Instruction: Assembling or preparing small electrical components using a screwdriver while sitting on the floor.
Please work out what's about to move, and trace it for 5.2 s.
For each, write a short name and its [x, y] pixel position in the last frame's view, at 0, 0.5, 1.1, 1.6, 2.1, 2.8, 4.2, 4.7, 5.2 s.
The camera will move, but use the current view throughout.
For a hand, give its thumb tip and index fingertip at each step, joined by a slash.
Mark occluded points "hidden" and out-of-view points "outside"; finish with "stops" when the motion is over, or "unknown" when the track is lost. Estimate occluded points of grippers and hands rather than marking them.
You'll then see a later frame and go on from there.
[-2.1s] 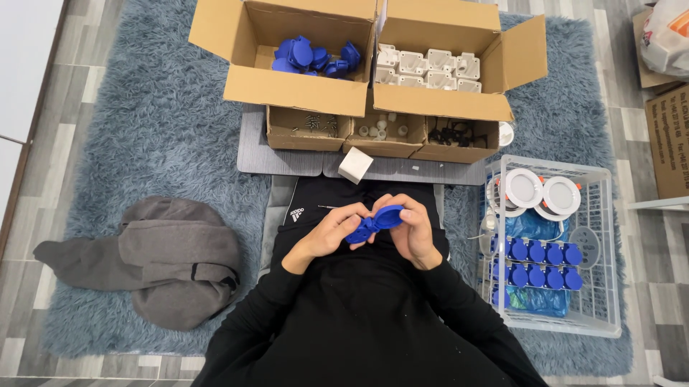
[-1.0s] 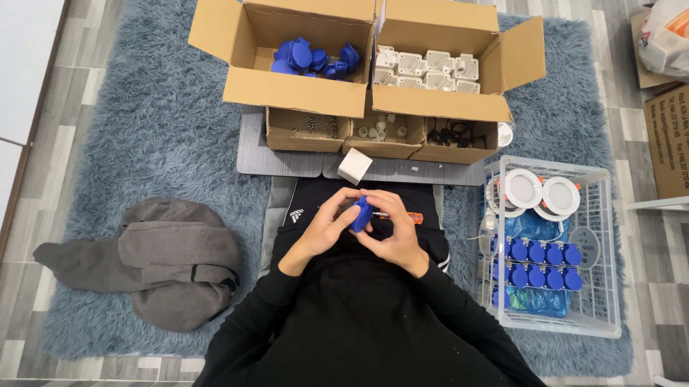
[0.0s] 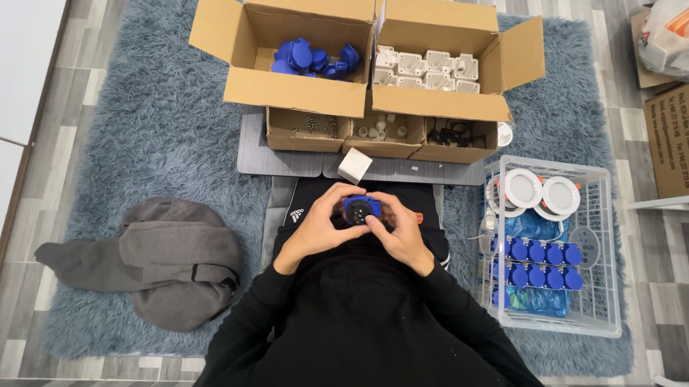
blue socket cover with black insert: [361, 210] [361, 210] [365, 208] [359, 210] [351, 206] [356, 222] [358, 206] [352, 153] [317, 111]
left hand: [367, 228]/[366, 192] [352, 205]/[361, 191] [366, 225]/[362, 193] [357, 211]/[366, 190] [358, 213]/[363, 193] [347, 200]/[364, 210] [367, 227]/[364, 196] [355, 156]/[357, 136] unknown
right hand: [368, 217]/[369, 193] [365, 221]/[367, 199] [374, 210]/[368, 189] [362, 221]/[361, 201] [361, 220]/[367, 196] [359, 237]/[367, 206] [355, 221]/[369, 192] [385, 205]/[402, 178] [416, 184]/[426, 170]

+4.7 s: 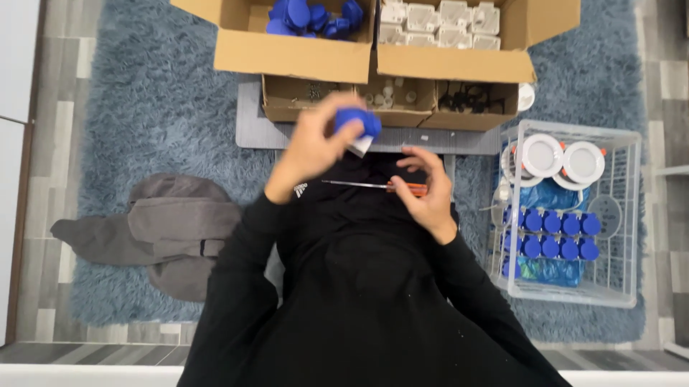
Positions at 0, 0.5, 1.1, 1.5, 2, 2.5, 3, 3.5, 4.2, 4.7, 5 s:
blue socket cover with black insert: [356, 123] [312, 71] [262, 12] stops
white square plastic housing: [361, 144] [361, 144] [369, 134] [376, 150] [371, 142] [369, 141] [366, 139] [374, 154] [377, 157] [375, 150] [373, 150]
right hand: [394, 177]/[412, 148] [427, 154]/[439, 138] [417, 154]/[422, 143] [419, 154]/[417, 152] [410, 141]/[408, 137] [386, 142]/[385, 137] [380, 147]/[375, 141] [376, 140]/[372, 136] [376, 145]/[373, 142] [386, 140]/[384, 134] [378, 143]/[375, 137]

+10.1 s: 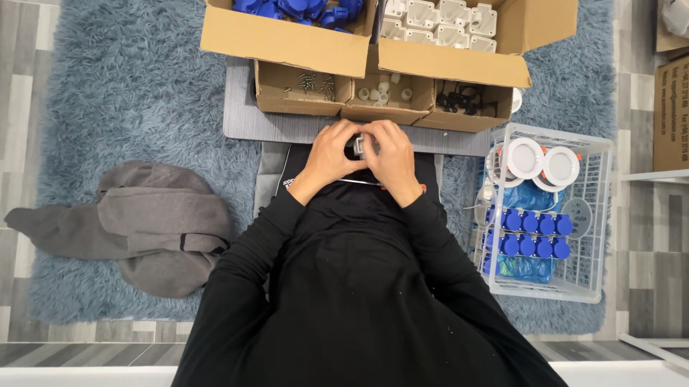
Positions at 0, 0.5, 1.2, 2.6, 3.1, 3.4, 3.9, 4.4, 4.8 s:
right hand: [367, 133]/[362, 130] [368, 133]/[361, 129] [368, 133]/[362, 127] [368, 135]/[363, 130] [368, 134]/[363, 129] [369, 134]/[364, 130] [375, 132]/[371, 129] [372, 156]/[367, 151] [370, 158]/[366, 152]

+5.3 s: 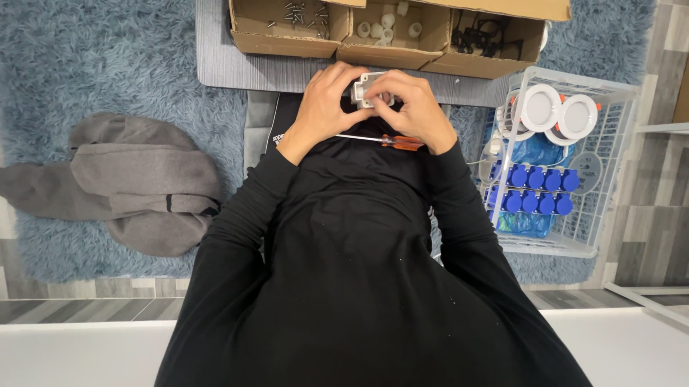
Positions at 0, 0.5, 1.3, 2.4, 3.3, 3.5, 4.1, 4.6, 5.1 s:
left hand: [375, 110]/[366, 74] [375, 111]/[366, 74] [375, 110]/[367, 71] [377, 126]/[379, 73] [373, 116]/[371, 79] stops
right hand: [375, 105]/[371, 97] [375, 105]/[370, 98] [376, 101]/[370, 96] [412, 87]/[409, 85] [389, 89]/[387, 85] [381, 85]/[378, 81] stops

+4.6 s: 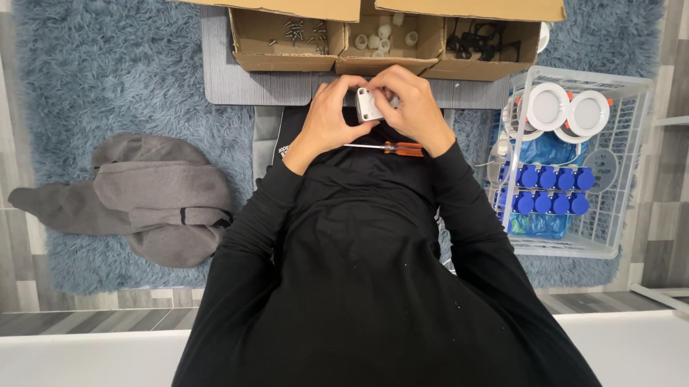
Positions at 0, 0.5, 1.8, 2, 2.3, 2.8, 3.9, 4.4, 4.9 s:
right hand: [376, 93]/[372, 89] [376, 92]/[371, 88] [372, 89]/[365, 84] [371, 90]/[365, 85] [372, 90]/[366, 86] [374, 89]/[366, 85] [389, 87]/[385, 83] [392, 105]/[385, 100] [389, 109]/[383, 105]

